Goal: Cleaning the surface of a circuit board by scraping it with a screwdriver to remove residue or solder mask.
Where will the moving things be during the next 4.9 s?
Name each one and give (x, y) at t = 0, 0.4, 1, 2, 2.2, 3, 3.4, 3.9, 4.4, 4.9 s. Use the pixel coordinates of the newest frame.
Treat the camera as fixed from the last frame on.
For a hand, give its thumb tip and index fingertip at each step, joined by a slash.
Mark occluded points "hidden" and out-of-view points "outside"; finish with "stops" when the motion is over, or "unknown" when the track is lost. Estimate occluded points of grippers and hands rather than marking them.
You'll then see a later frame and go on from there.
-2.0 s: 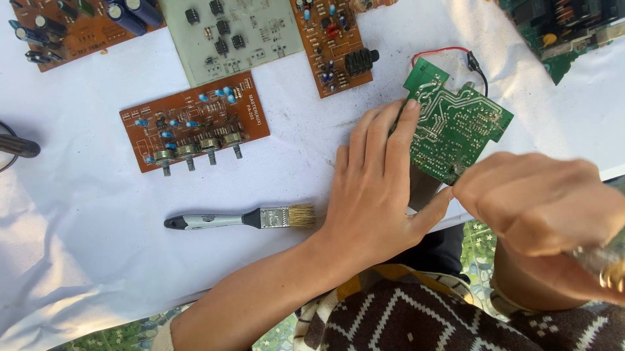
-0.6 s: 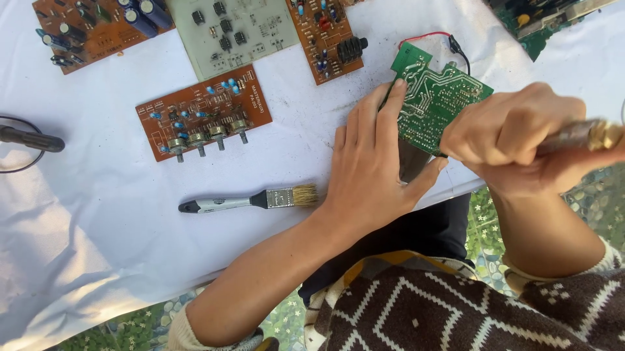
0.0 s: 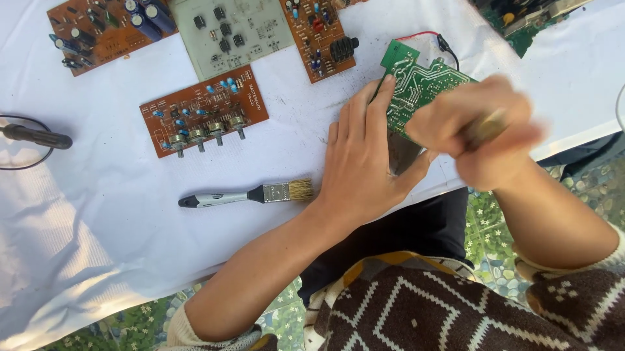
screwdriver with clear handle and brass cap: (477, 133) (497, 160) (484, 69) (420, 201) (451, 201) (489, 39) (452, 47) (489, 126) (516, 56) (488, 46)
left hand: (433, 150)/(389, 81) (432, 148)/(390, 80) (433, 148)/(392, 81) (406, 144)/(391, 77) (430, 150)/(392, 80) (433, 145)/(393, 81) (431, 146)/(389, 80) (430, 144)/(391, 79) (433, 144)/(393, 78) (435, 142)/(394, 77)
right hand: (532, 131)/(465, 150) (563, 179)/(473, 172) (542, 14)/(502, 61) (435, 276)/(427, 208) (489, 234)/(447, 197) (531, 3)/(485, 64) outside/(459, 43) (531, 116)/(471, 154) (555, 52)/(493, 90) (534, 6)/(495, 57)

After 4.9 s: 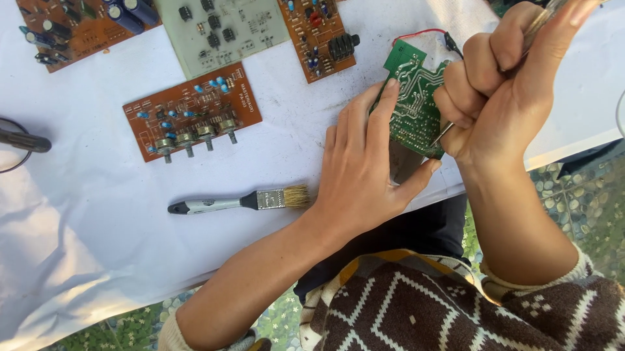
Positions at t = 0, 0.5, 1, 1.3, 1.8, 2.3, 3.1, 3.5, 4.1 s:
screwdriver with clear handle and brass cap: (503, 66) (501, 67) (504, 124) (473, 57) (477, 62) (551, 126) (445, 220) (436, 214) (455, 208)
right hand: (563, 32)/(507, 74) (572, 23)/(484, 68) (553, 140)/(474, 142) (508, 30)/(463, 72) (528, 8)/(480, 52) outside/(588, 108) (442, 313)/(431, 252) (405, 223)/(444, 249) (428, 235)/(465, 245)

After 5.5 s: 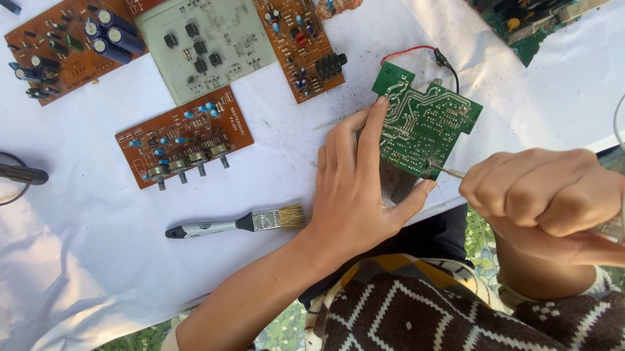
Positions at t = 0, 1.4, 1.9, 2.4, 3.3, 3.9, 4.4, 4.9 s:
screwdriver with clear handle and brass cap: (537, 203) (476, 240) (531, 179) (552, 161) (411, 241) (520, 155) (488, 76) (484, 96)
left hand: (431, 180)/(384, 104) (429, 177)/(384, 104) (429, 181)/(386, 106) (432, 184)/(386, 106) (387, 157)/(379, 103) (420, 179)/(381, 103) (429, 181)/(382, 104) (433, 187)/(385, 106)
right hand: outside/(561, 223) (523, 315)/(490, 265) (579, 188)/(560, 189) outside/(564, 171) (356, 283)/(409, 257) (480, 149)/(486, 194) (469, 48)/(472, 117) (511, 37)/(486, 99)

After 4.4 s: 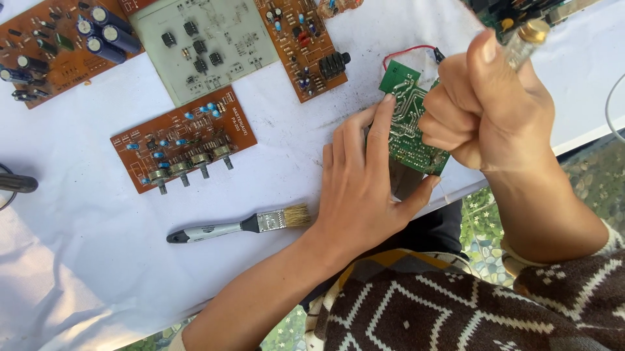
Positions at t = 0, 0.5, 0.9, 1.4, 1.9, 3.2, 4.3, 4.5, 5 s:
screwdriver with clear handle and brass cap: (503, 70) (496, 90) (484, 86) (493, 131) (505, 89) (483, 98) (454, 136) (454, 122) (461, 83)
right hand: (490, 43)/(482, 110) (528, 32)/(494, 94) (558, 25)/(469, 62) (533, 133)/(472, 159) (553, 77)/(492, 114) (533, 40)/(500, 92) (434, 149)/(444, 151) (493, 101)/(459, 95) (500, 41)/(476, 56)

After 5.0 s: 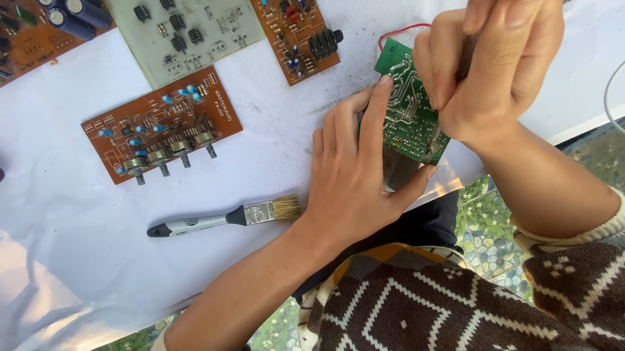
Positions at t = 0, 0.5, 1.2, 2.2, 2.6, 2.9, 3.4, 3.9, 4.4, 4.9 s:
screwdriver with clear handle and brass cap: (465, 62) (451, 61) (483, 82) (501, 114) (481, 64) (491, 62) (474, 53) (465, 58) (453, 63) (461, 48)
left hand: (435, 161)/(389, 83) (439, 165)/(390, 83) (440, 165)/(388, 81) (436, 168)/(390, 85) (440, 168)/(390, 83) (445, 168)/(393, 82) (443, 170)/(395, 85) (437, 163)/(395, 94) stops
right hand: (512, 12)/(483, 31) outside/(439, 27) (559, 23)/(493, 37) (568, 48)/(531, 100) outside/(512, 38) outside/(518, 22) outside/(502, 2) (424, 86)/(427, 131) outside/(475, 27) outside/(475, 6)

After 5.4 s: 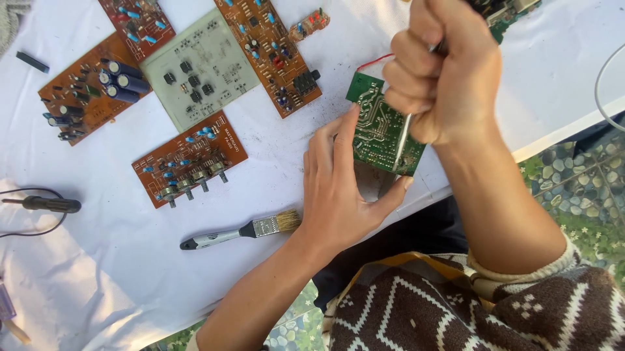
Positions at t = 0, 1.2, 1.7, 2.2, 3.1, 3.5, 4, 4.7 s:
screwdriver with clear handle and brass cap: (422, 83) (491, 160) (521, 135) (500, 136) (423, 111) (401, 104) (387, 111) (366, 121)
left hand: (410, 176)/(355, 108) (416, 183)/(360, 110) (423, 189)/(361, 107) (418, 183)/(356, 107) (400, 176)/(354, 113) stops
right hand: (426, 2)/(444, 43) (599, 113)/(532, 153) (573, 142)/(620, 156) (613, 119)/(559, 147) (401, 69)/(393, 114) (400, 29)/(430, 66) (382, 75)/(351, 85) (336, 51)/(357, 80)

